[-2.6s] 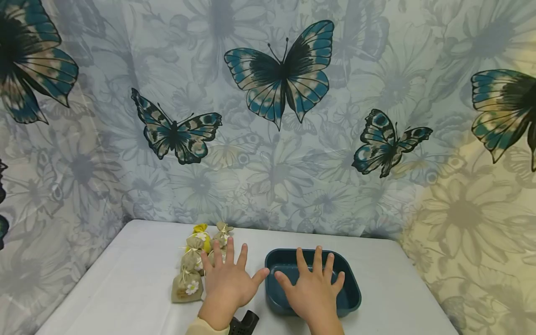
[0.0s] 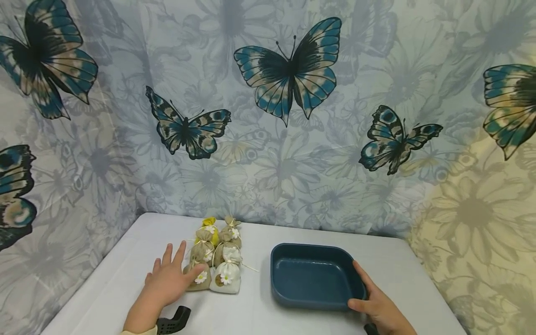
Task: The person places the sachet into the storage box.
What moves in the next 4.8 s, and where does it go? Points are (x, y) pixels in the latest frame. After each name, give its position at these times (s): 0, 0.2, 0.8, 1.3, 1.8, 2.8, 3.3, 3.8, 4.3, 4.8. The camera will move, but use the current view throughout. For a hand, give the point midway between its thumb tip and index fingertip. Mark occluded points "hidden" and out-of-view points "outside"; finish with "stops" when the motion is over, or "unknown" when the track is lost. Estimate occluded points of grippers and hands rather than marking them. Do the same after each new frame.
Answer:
tan burlap sachet with daisy: (200, 279) (200, 279) (200, 279) (200, 279) (200, 278) (200, 278) (199, 278) (195, 275) (195, 264) (226, 251)
left hand: (200, 253) (197, 256) (200, 270) (202, 273) (203, 279) (203, 279) (203, 277) (200, 274) (198, 265) (229, 252)

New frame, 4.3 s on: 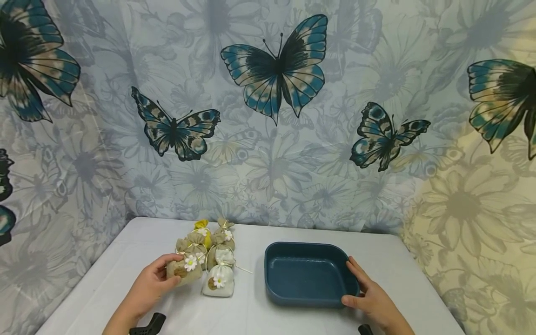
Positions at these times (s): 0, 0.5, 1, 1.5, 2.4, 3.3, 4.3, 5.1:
tan burlap sachet with daisy: (185, 268) (217, 253) (256, 243) (274, 244) (282, 255) stops
left hand: (189, 268) (221, 254) (261, 242) (279, 244) (289, 257) (280, 246) (220, 257) (222, 275)

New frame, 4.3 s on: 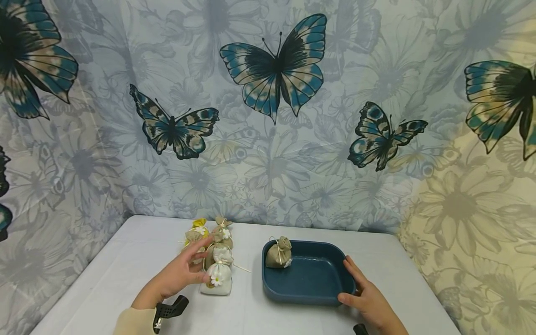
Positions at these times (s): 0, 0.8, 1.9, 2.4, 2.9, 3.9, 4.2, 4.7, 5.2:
white sachet with daisy: (218, 279) (218, 279) (217, 286) (218, 288) (218, 288) (220, 277) (228, 269) (252, 261) (272, 262)
left hand: (218, 256) (220, 274) (221, 287) (223, 291) (224, 290) (225, 277) (231, 268) (254, 260) (276, 262)

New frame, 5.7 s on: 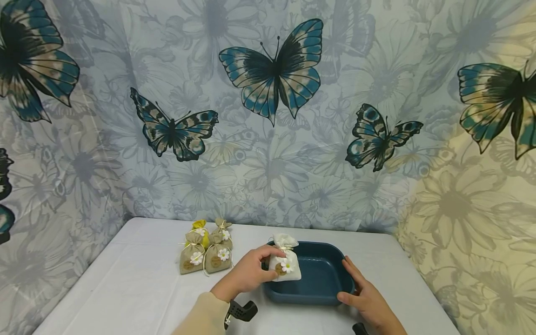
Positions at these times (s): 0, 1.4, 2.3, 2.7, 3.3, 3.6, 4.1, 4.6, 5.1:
white sachet with daisy: (286, 266) (281, 279) stops
tan burlap sachet with daisy: (218, 258) (218, 258) (218, 258) (218, 258) (218, 258) (217, 258) (219, 259) (221, 263) (224, 268)
left hand: (290, 266) (285, 268) (223, 237) (221, 247) (225, 253) (227, 259) (232, 263) (232, 267) (235, 270)

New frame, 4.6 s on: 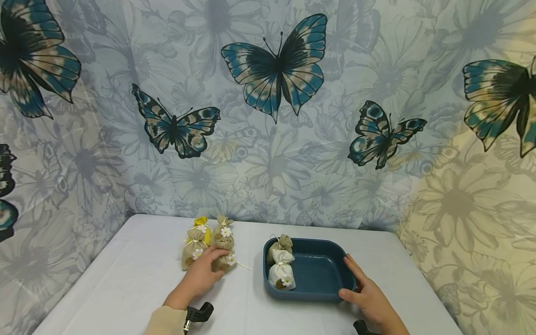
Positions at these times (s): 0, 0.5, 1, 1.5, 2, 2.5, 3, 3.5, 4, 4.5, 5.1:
tan burlap sachet with daisy: (225, 261) (228, 264) (228, 265) (230, 267) (232, 275) (235, 272) (239, 267) (249, 257) (283, 240) (320, 241) (312, 251)
left hand: (234, 265) (236, 267) (234, 266) (236, 270) (239, 276) (241, 269) (243, 261) (253, 252) (285, 236) (323, 238) (317, 252)

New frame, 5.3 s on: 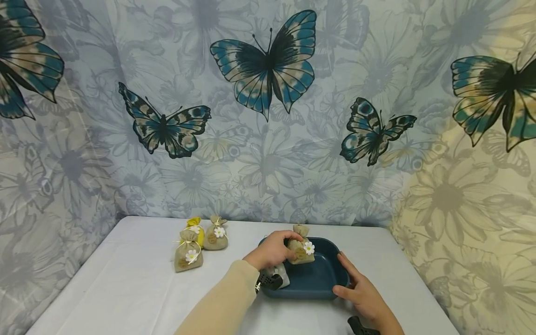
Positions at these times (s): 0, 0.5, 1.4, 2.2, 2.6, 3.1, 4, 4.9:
left hand: (307, 252) (309, 251) (306, 251) (291, 248) (227, 237) (186, 245) (188, 254) (194, 258)

